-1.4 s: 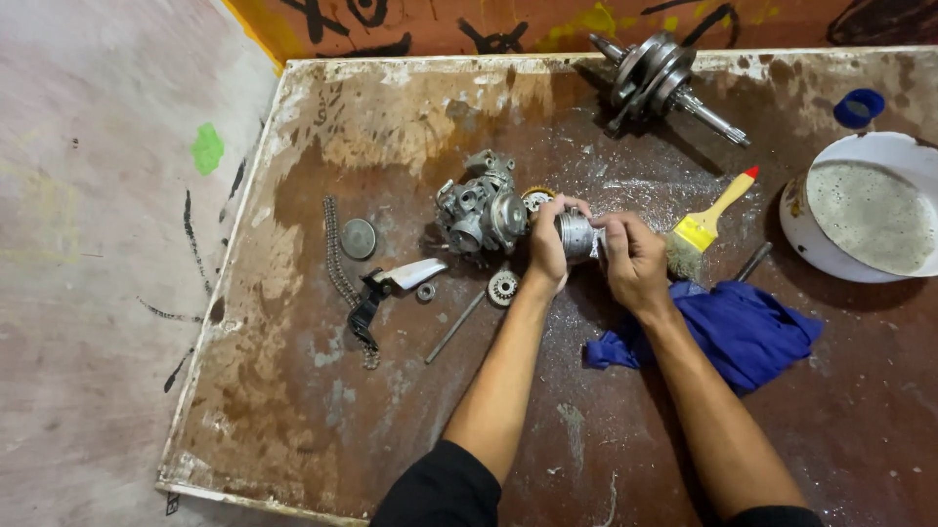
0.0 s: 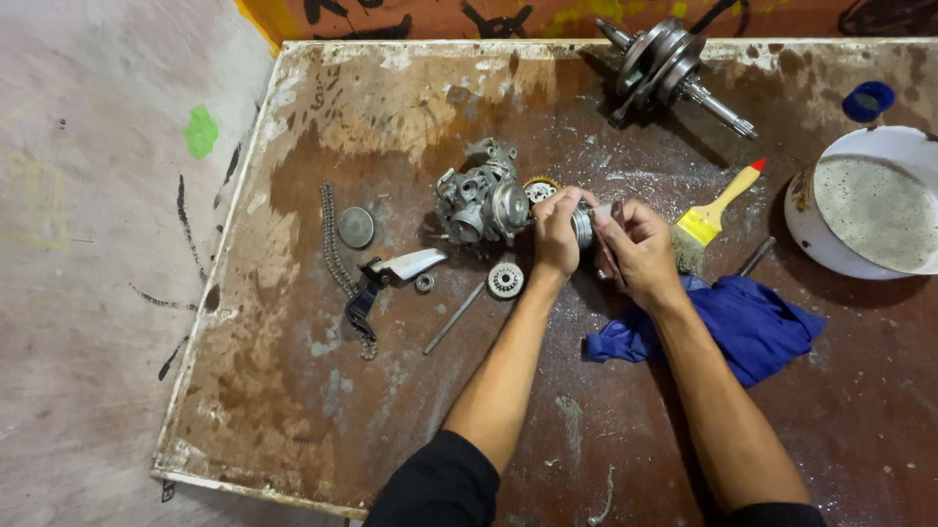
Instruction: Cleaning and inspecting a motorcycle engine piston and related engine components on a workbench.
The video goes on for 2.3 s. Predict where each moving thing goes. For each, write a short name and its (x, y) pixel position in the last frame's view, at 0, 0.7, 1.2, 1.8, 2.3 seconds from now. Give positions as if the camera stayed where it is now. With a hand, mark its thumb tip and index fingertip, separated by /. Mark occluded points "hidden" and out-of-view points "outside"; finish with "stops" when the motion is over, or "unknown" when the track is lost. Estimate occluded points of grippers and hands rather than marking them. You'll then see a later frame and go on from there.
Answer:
left hand: (569, 193)/(595, 210) (568, 195)/(592, 210) (570, 200)/(592, 217) (571, 196)/(589, 221) (587, 204)/(592, 236)
right hand: (602, 215)/(612, 231) (593, 229)/(598, 256) (592, 231)/(591, 254) (581, 243)/(591, 259) (603, 219)/(609, 257)

